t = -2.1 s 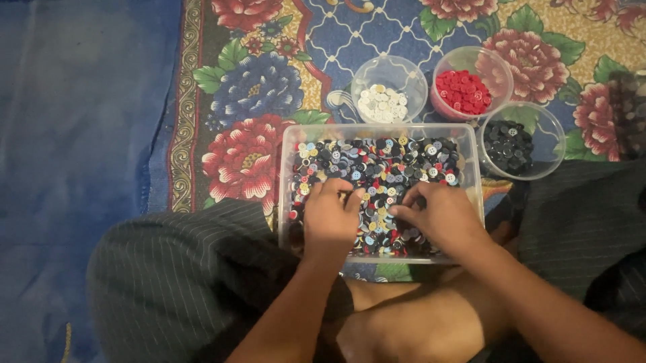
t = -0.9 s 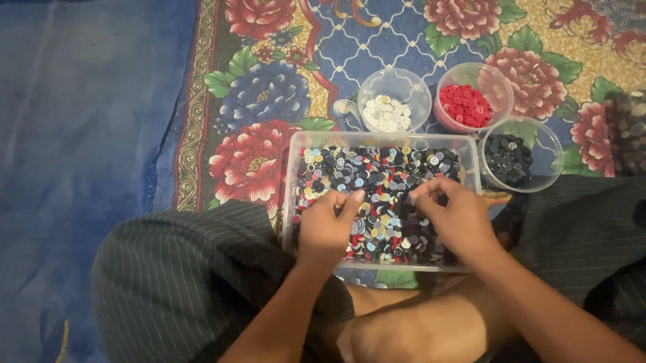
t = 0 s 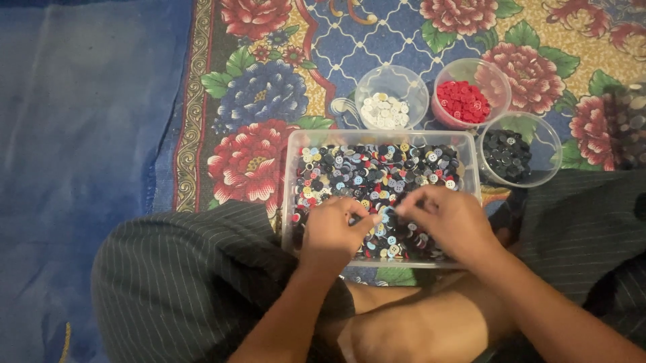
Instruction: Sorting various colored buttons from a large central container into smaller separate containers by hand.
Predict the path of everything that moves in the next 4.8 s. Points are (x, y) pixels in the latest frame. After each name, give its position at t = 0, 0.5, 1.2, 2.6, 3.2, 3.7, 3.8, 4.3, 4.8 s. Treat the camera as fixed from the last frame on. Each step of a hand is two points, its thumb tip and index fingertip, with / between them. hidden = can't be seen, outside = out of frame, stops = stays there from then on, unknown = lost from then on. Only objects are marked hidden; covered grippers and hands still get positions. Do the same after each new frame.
handful of black buttons: hidden hidden (439, 197) hidden (428, 208) (431, 208) (431, 207) (430, 205) (429, 202)
left hand: (375, 219)/(364, 219) (349, 198)/(348, 196) (376, 224)/(374, 211) (373, 217)/(378, 223) (361, 207)/(362, 222) (353, 191)/(353, 214) (351, 190)/(359, 206) (366, 195)/(350, 220) (363, 195)/(351, 224)
right hand: (406, 214)/(407, 210) (403, 211)/(406, 211) (446, 169)/(439, 188) (417, 205)/(410, 207) (423, 187)/(416, 200) (417, 183)/(420, 198) (416, 183)/(422, 208) (394, 199)/(405, 212) (423, 174)/(418, 199)

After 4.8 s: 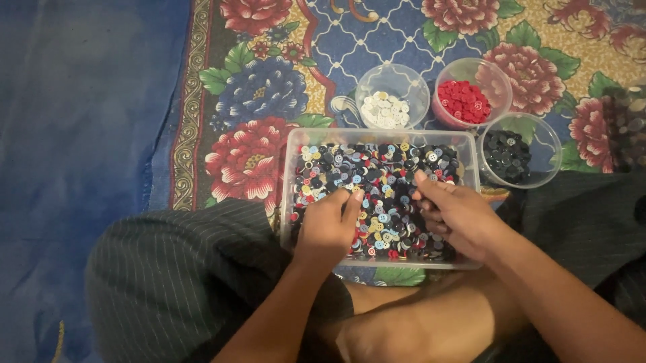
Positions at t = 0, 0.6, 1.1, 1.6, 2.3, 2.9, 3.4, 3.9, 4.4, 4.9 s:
left hand: (362, 195)/(350, 224) (364, 195)/(351, 221) (361, 195)/(351, 219) (352, 193)/(365, 204) (377, 205)/(364, 207) (372, 214)/(361, 222) (368, 214)/(359, 222) (369, 217)/(358, 225) (366, 212)/(356, 227) (368, 222)/(364, 229)
right hand: (422, 174)/(417, 200) (386, 209)/(405, 211) (409, 193)/(407, 194) (413, 191)/(401, 195) (408, 197)/(420, 219) (403, 231)/(401, 218) (407, 205)/(416, 216) (407, 207)/(404, 216) (403, 231)/(402, 225) (413, 193)/(408, 199)

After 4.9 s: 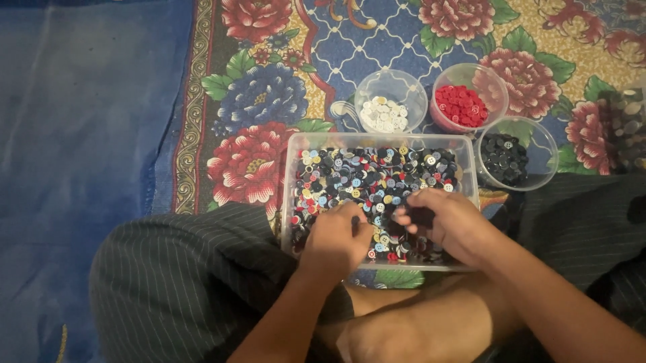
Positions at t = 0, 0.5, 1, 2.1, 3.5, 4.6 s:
handful of black buttons: (420, 216) (451, 196) (534, 147) hidden hidden hidden
left hand: (365, 225)/(361, 231) (365, 226)/(366, 226) (362, 225)/(363, 217) (521, 135)/(522, 114) (388, 181)/(356, 158) (389, 244)/(396, 233)
right hand: (409, 196)/(404, 202) (432, 205)/(429, 200) (528, 155)/(528, 146) (563, 131)/(551, 121) (417, 233)/(408, 224) (424, 251)/(413, 241)

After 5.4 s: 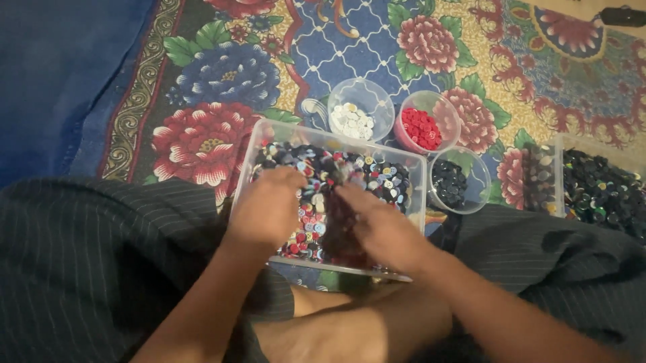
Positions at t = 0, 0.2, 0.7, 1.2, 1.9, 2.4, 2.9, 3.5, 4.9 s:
left hand: (288, 200)/(303, 189) (280, 193)/(292, 177) (296, 198)/(309, 184) (305, 229)/(314, 236) (314, 227)/(330, 218) (296, 206)/(302, 182) (298, 217)/(309, 183) (305, 216)/(308, 213) (290, 211)/(301, 200)
right hand: (361, 225)/(334, 190) (381, 211)/(361, 199) (377, 250)/(351, 238) (371, 264)/(339, 241) (344, 242)/(338, 221) (365, 223)/(359, 197) (350, 236)/(358, 206) (361, 252)/(352, 228) (358, 230)/(368, 245)

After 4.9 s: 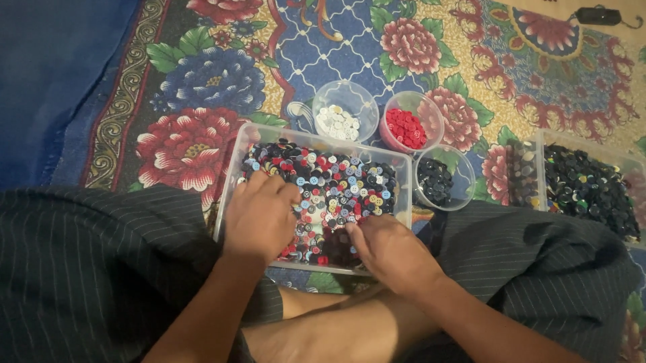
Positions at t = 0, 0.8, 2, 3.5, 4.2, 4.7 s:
left hand: (285, 212)/(295, 201) (319, 227)/(323, 213) (316, 224)/(316, 220) (320, 218)/(315, 210) (311, 214)/(314, 216) (300, 222)/(307, 216)
right hand: (353, 230)/(363, 245) (351, 238)/(353, 237) (371, 222)/(352, 212) (342, 235)/(341, 229) (341, 233)/(335, 226) (344, 224)/(344, 220)

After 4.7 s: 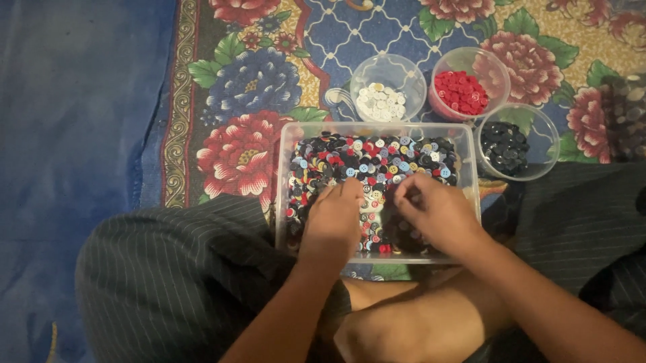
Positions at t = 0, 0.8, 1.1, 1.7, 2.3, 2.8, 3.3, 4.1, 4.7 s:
left hand: (352, 210)/(358, 202) (366, 221)/(364, 219) (363, 216)/(367, 213) (355, 204)/(347, 213) (367, 222)/(363, 223) (372, 239)/(365, 229) (376, 236)/(370, 227) (366, 218)/(362, 228) (358, 224)/(355, 216)
right hand: (399, 208)/(400, 202) (388, 205)/(385, 205) (415, 191)/(410, 188) (393, 226)/(387, 222) (401, 221)/(399, 221) (396, 216)/(407, 212) (406, 224)/(399, 217) (398, 239)/(387, 239) (398, 220)/(397, 212)

